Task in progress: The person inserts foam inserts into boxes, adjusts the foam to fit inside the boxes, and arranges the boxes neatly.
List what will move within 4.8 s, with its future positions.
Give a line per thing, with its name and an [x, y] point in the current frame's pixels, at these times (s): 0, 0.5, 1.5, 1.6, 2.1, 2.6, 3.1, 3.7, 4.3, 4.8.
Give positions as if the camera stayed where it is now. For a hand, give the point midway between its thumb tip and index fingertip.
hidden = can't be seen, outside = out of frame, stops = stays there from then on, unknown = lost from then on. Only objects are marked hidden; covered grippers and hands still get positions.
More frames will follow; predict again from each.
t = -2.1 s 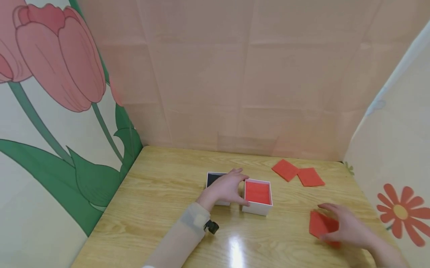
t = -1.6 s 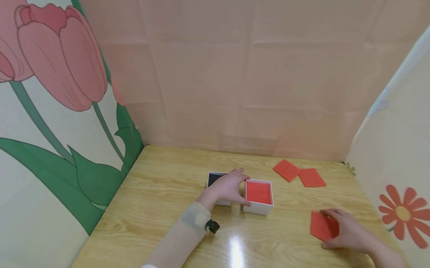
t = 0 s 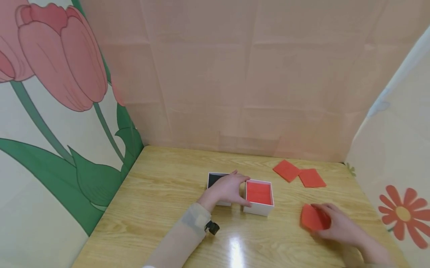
red square foam insert: [314, 219] [309, 213] [284, 194] [281, 193] [267, 189] [263, 190] stops
right hand: [320, 220] [314, 213] [291, 195] [287, 194] [273, 192] [267, 192] [266, 191] [272, 190] [278, 193] [277, 194]

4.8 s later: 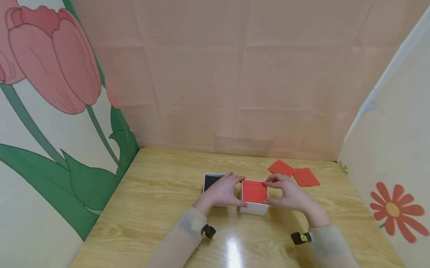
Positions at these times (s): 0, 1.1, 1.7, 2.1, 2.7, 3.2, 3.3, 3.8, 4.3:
right hand: [271, 193] [260, 191] [254, 193] [253, 194] [259, 194] [266, 196] [266, 196] [266, 196] [268, 189]

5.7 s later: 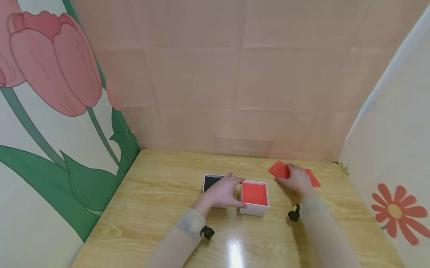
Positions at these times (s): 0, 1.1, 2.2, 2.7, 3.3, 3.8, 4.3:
red square foam insert: [281, 170] [280, 170] [280, 175] [280, 178] [277, 180] stops
right hand: [289, 172] [290, 172] [289, 176] [288, 179] [287, 182] [292, 183] [289, 184]

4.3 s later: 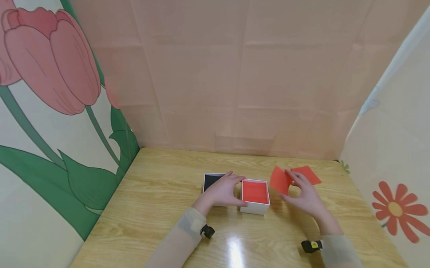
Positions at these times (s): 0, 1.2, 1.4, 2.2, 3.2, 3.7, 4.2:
red square foam insert: [280, 181] [258, 188] [256, 188] [255, 191] stops
right hand: [290, 183] [268, 190] [267, 190] [264, 193] [257, 191] stops

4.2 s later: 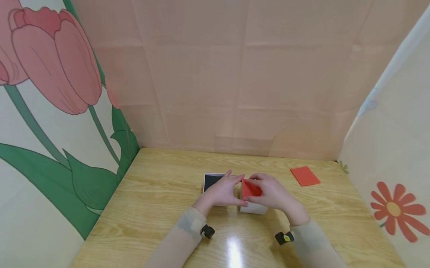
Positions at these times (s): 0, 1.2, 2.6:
right hand: [254, 191] [253, 191] [269, 194]

